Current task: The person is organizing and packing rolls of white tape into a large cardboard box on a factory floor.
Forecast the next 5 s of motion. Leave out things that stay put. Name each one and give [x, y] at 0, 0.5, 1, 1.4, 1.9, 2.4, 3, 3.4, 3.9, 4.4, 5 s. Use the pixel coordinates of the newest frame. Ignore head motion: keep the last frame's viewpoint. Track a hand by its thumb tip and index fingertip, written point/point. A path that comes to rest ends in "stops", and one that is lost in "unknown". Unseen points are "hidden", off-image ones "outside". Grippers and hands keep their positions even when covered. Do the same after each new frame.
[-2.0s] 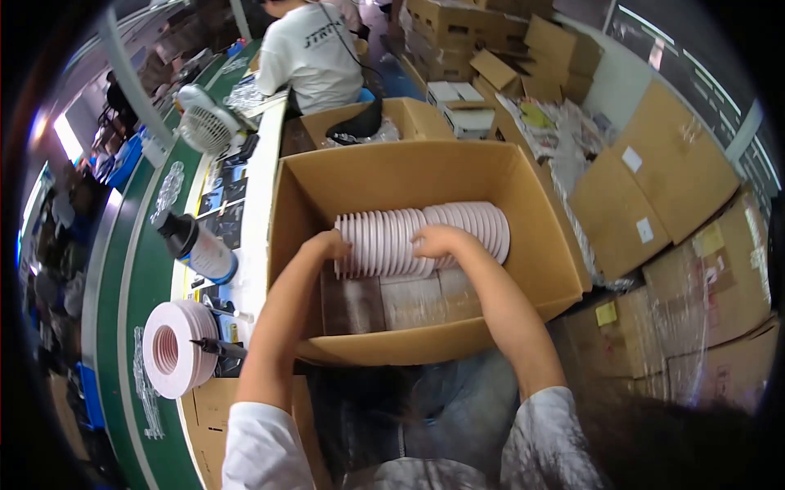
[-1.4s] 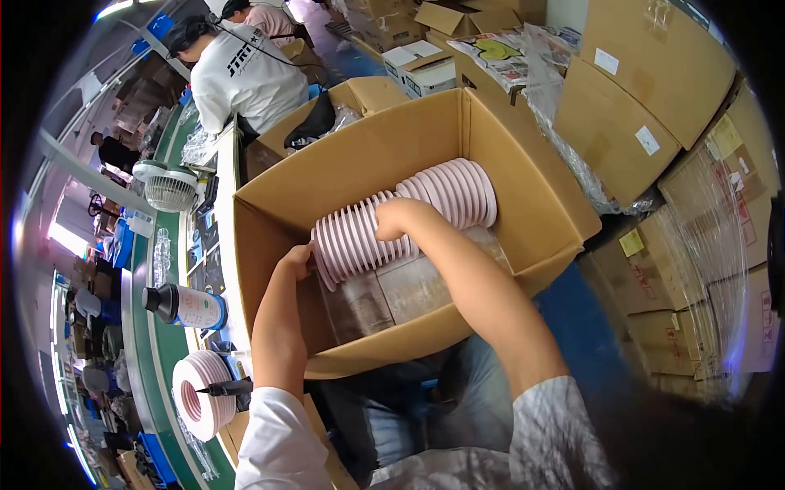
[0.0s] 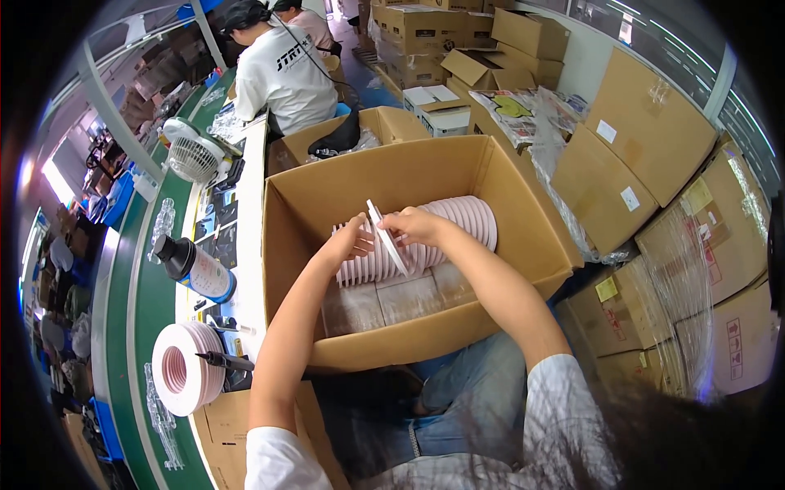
pale pink-white flat ring: [385, 238] [373, 234] [384, 232] [378, 234] [374, 232] [357, 219] [360, 229] [352, 228] [369, 227] stops
pale pink-white flat ring: [389, 236] [377, 234] [388, 231] [382, 233] [382, 227] [394, 217] [394, 215] [433, 187] [449, 143] [434, 150] [449, 138]
left hand: [364, 215]/[375, 242] [370, 221]/[371, 233] [380, 223]/[382, 243] [368, 213]/[370, 231] [357, 212]/[367, 229] [332, 209]/[350, 216] [337, 211]/[356, 223] [336, 212]/[351, 224] [369, 232]/[362, 236] [364, 239]/[359, 240] [368, 233]/[363, 226]
right hand: [379, 220]/[380, 232] [381, 225]/[384, 237] [385, 214]/[382, 227] [379, 241]/[383, 248] [382, 221]/[378, 232] [390, 199]/[389, 213] [397, 191]/[391, 208] [430, 169]/[431, 182] [432, 163]/[435, 163] [427, 177]/[433, 180] [435, 164]/[440, 165]

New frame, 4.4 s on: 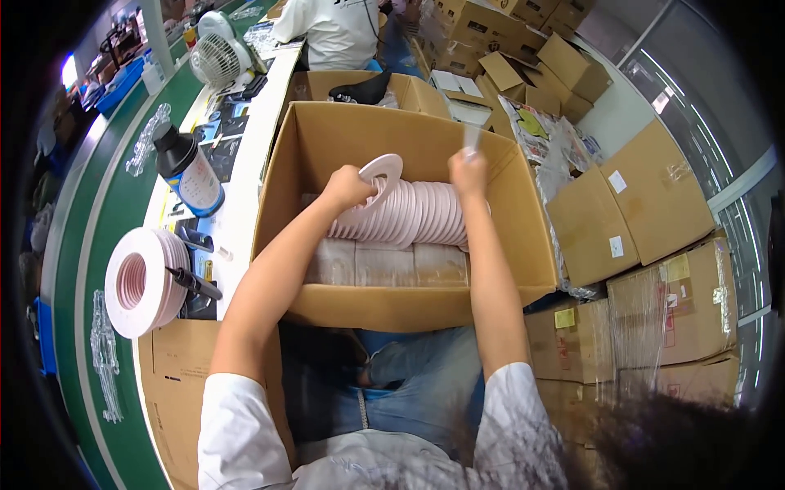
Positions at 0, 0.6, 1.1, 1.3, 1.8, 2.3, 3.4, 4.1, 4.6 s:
pale pink-white flat ring: [377, 183] [381, 184] [371, 193] [379, 179] [381, 171] [381, 188] [401, 159] [390, 102] [403, 151]
pale pink-white flat ring: [471, 138] [493, 133] [430, 175] [486, 143] [489, 137] [431, 179] [419, 202] [406, 204] [405, 231]
left hand: [372, 195]/[365, 194] [379, 191]/[374, 183] [375, 189]/[369, 179] [380, 186]/[374, 176] [380, 183]/[376, 175] [379, 188]/[372, 181] [378, 178]/[379, 172] [386, 139]/[377, 135] [384, 166]/[374, 166]
right hand: [455, 159]/[458, 165] [470, 151]/[474, 154] [441, 183]/[444, 184] [459, 157]/[465, 159] [464, 152]/[469, 153] [443, 196]/[442, 192] [418, 191]/[416, 198] [410, 199]/[406, 203] [409, 215]/[408, 221]

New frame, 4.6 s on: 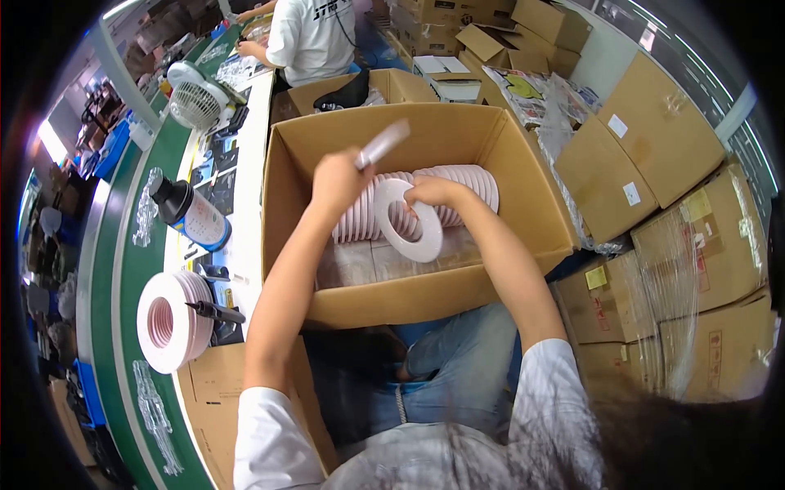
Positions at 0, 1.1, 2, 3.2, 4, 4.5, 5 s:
pale pink-white flat ring: [381, 145] [364, 196] [356, 155] [335, 61] [178, 303] [184, 301] [161, 319]
pale pink-white flat ring: [407, 220] [417, 231] [388, 195] [374, 50] [194, 292] [197, 294] hidden
left hand: [367, 164]/[358, 166] [364, 184]/[352, 175] [362, 161]/[354, 167] [383, 155]/[372, 149] [371, 185]/[367, 184] [372, 183]/[372, 179] [353, 209]/[351, 207]
right hand: [406, 204]/[407, 210] [410, 211]/[414, 217] [408, 195]/[412, 193] [401, 29]/[417, 2] [184, 278]/[175, 241] [198, 279]/[195, 253] [149, 245]/[135, 199]

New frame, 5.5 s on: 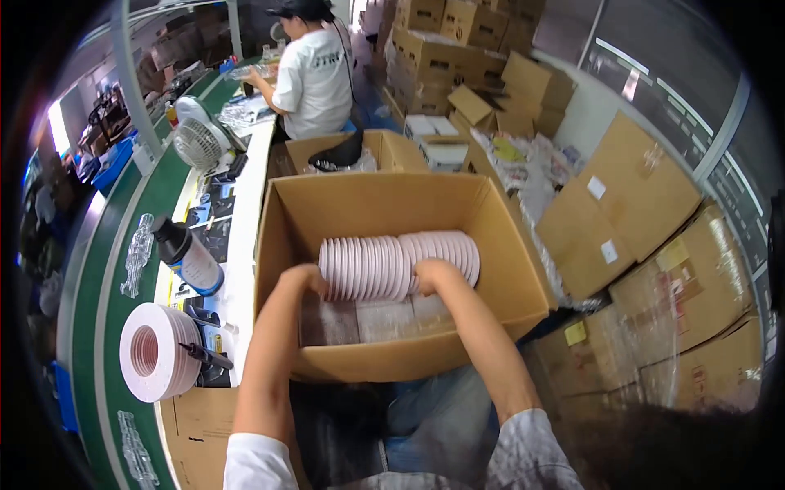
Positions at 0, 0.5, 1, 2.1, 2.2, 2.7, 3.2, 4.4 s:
pale pink-white flat ring: [324, 268] [305, 274] [305, 278] [380, 260] [380, 257] [389, 259] [370, 259] [369, 254]
pale pink-white flat ring: [329, 268] [309, 273] [310, 277] [385, 259] [385, 256] [393, 259] [373, 258] [375, 253]
left hand: [322, 293]/[314, 289] [297, 252]/[298, 270] [292, 241]/[296, 259] [392, 266]/[377, 276] [382, 252]/[372, 267] [347, 264]/[338, 263] [363, 233]/[372, 250] [358, 230]/[367, 246]
right hand: [411, 277]/[416, 272] [399, 280]/[395, 277] [387, 274]/[385, 272] [386, 233]/[377, 243] [387, 234]/[378, 243] [389, 233]/[383, 243] [370, 261]/[372, 267] [380, 245]/[376, 254]

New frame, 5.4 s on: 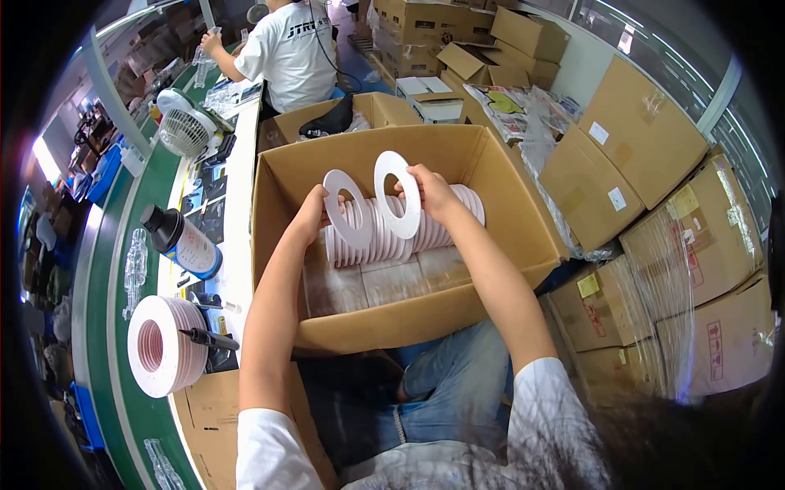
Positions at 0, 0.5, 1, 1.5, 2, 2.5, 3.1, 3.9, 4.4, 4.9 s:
pale pink-white flat ring: [347, 208] [338, 212] [351, 217] [339, 220] [343, 216] [341, 209] [357, 198] [368, 189] [353, 191] [357, 217]
pale pink-white flat ring: [396, 195] [397, 196] [404, 198] [399, 177] [402, 171] [441, 143] [411, 171] [485, 137] [449, 142] [392, 183]
left hand: [326, 192]/[345, 200] [332, 191]/[345, 203] [342, 199]/[347, 214] [347, 209]/[338, 216] [350, 208]/[345, 211] [348, 204]/[340, 202] [367, 207]/[355, 202] [367, 190]/[368, 191] [362, 204]/[365, 201] [364, 223]/[358, 219]
right hand: [410, 168]/[398, 180] [408, 168]/[397, 181] [409, 169]/[399, 188] [409, 170]/[401, 182] [404, 181]/[404, 173] [436, 159]/[442, 155] [427, 178]/[428, 170] [456, 152]/[460, 146] [435, 169]/[437, 162] [408, 190]/[407, 183]

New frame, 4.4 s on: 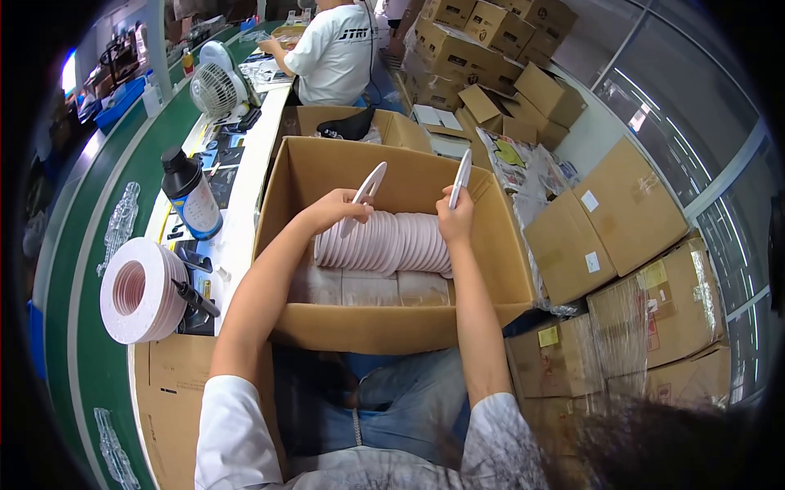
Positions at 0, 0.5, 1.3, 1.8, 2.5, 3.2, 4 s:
pale pink-white flat ring: [363, 198] [357, 224] [364, 205] [359, 225] [351, 165] [380, 201] [356, 167]
pale pink-white flat ring: [460, 179] [399, 201] [433, 178] [490, 185] [408, 229] [398, 240] [401, 239]
left hand: [369, 212]/[370, 211] [363, 231]/[357, 225] [362, 218]/[357, 211] [363, 228]/[357, 222] [348, 189]/[340, 181] [369, 205]/[365, 196] [361, 190]/[350, 189]
right hand: [441, 199]/[444, 193] [412, 212]/[413, 204] [416, 215]/[419, 211] [433, 199]/[437, 191] [398, 231]/[401, 238] [396, 237]/[392, 238] [401, 228]/[397, 234]

